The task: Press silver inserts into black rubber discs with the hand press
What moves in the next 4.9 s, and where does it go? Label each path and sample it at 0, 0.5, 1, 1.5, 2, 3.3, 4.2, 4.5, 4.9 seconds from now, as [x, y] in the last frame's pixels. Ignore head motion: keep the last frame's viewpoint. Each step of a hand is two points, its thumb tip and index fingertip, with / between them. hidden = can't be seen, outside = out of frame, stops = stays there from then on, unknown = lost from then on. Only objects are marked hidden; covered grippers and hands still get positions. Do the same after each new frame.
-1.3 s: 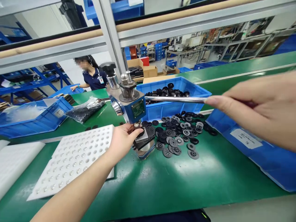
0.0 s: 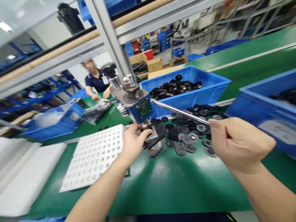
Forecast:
hand press lever with red knob: [189, 115] [183, 118] [185, 116] [198, 33] [198, 33] hidden [183, 115] [227, 68] [188, 36]
black disc assembly with silver insert: [144, 128] [144, 129] [143, 128] [147, 175] [157, 182] [145, 129] [143, 130] [151, 152] [186, 188]
left hand: [149, 129]/[146, 127] [150, 129]/[144, 125] [149, 128]/[141, 131] [144, 173]/[148, 178] [153, 174]/[157, 185] [150, 130]/[146, 128] [150, 129]/[145, 132] [155, 153]/[151, 148] [176, 196]/[171, 187]
right hand: [209, 122]/[208, 133] [208, 122]/[208, 135] [221, 125]/[214, 128] [172, 183]/[173, 163] [168, 188]/[162, 178] unknown

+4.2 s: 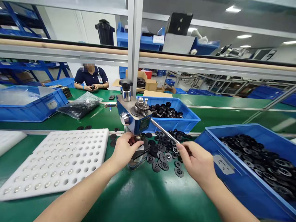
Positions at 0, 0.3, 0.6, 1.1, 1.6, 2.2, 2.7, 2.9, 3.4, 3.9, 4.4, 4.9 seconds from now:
hand press lever with red knob: [169, 136] [203, 114] [186, 86] stops
black disc assembly with silver insert: [135, 140] [139, 161] [159, 199] hidden hidden hidden hidden hidden hidden hidden hidden hidden
silver insert: hidden hidden hidden hidden hidden hidden [94, 169] [141, 180] [149, 186] [149, 183] [148, 182] [146, 179]
perforated black rubber disc: hidden hidden hidden hidden hidden [167, 167] [167, 166] [163, 171] [154, 179] [150, 174] [151, 175] [147, 176]
left hand: [141, 140]/[136, 142] [142, 162]/[139, 158] [150, 206]/[146, 199] [84, 184]/[86, 180] [70, 168]/[67, 170] [70, 169]/[67, 171] [94, 162]/[90, 165] [146, 187]/[139, 180] [154, 194]/[152, 186] [151, 186]/[151, 185] [150, 185]/[150, 185] [150, 182]/[149, 181]
right hand: [180, 144]/[183, 150] [211, 149]/[225, 133] [155, 202]/[149, 200] [172, 130]/[179, 127] [168, 164]/[167, 159] [164, 165]/[165, 162] [165, 164]/[164, 160] [161, 170]/[158, 166] [156, 182]/[150, 175] [155, 182]/[149, 172] [156, 187]/[149, 175] [174, 166]/[173, 163]

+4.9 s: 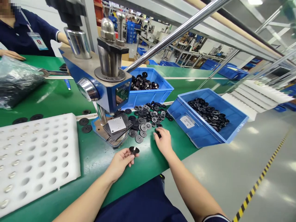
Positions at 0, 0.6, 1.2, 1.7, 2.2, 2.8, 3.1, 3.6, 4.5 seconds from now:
silver insert: [134, 152] [132, 150] [129, 156] [128, 159] [129, 159] [128, 162] [128, 165] [127, 165] [117, 147]
perforated black rubber disc: [134, 150] [132, 150] [129, 156] [128, 159] [128, 159] [127, 162] [127, 164] [126, 165] [127, 144]
black rubber disc: [158, 133] [144, 152] [146, 150] [145, 149] [146, 149] [129, 161] [129, 164] [128, 164] [130, 144]
left hand: [138, 154]/[137, 153] [136, 153]/[134, 153] [138, 157]/[128, 161] [140, 159]/[129, 162] [139, 157]/[129, 162] [134, 160]/[129, 165] [136, 159]/[130, 166] [134, 160]/[126, 167] [122, 145]/[117, 140]
right hand: [156, 133]/[155, 131] [144, 153]/[141, 153] [146, 151]/[144, 145] [142, 151]/[144, 143] [142, 150]/[143, 144] [127, 165]/[129, 159] [127, 168]/[128, 162] [128, 166]/[127, 161] [147, 150]/[141, 154]

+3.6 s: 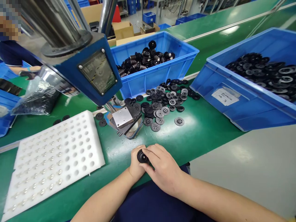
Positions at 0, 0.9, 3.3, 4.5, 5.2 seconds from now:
hand press lever with red knob: [107, 16] [107, 16] [169, 73] [159, 84] [157, 85]
silver insert: [143, 157] [121, 144] [116, 109] stops
perforated black rubber disc: [142, 157] [133, 139] hidden hidden hidden
black rubber disc: [143, 156] [137, 139] hidden hidden hidden
left hand: [150, 151]/[143, 158] [125, 142]/[121, 136] [122, 110]/[122, 111] [122, 111]/[119, 113] [122, 110]/[118, 113]
right hand: [143, 159]/[140, 154] [163, 141]/[158, 144] [198, 67]/[207, 83] [177, 89]/[180, 93] [175, 89]/[178, 98]

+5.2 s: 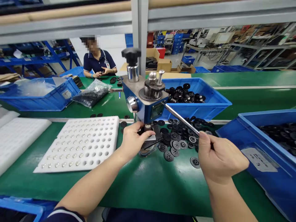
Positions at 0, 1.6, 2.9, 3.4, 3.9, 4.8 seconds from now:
hand press lever with red knob: [186, 123] [269, 33] stops
silver insert: [148, 127] [117, 152] hidden [139, 171] [168, 171] hidden
perforated black rubber disc: hidden [116, 152] [135, 166] [144, 173] [173, 168] hidden
black rubber disc: hidden [117, 151] [138, 166] [147, 174] [176, 168] hidden
left hand: [152, 129]/[148, 130] [115, 150]/[112, 152] [133, 161]/[135, 160] [142, 171]/[142, 168] [144, 181]/[143, 175] [96, 130]/[96, 127]
right hand: [202, 132]/[203, 140] [205, 133]/[220, 116] [143, 167]/[141, 170] [151, 175]/[151, 179] [174, 175]/[172, 171] [170, 151]/[173, 140]

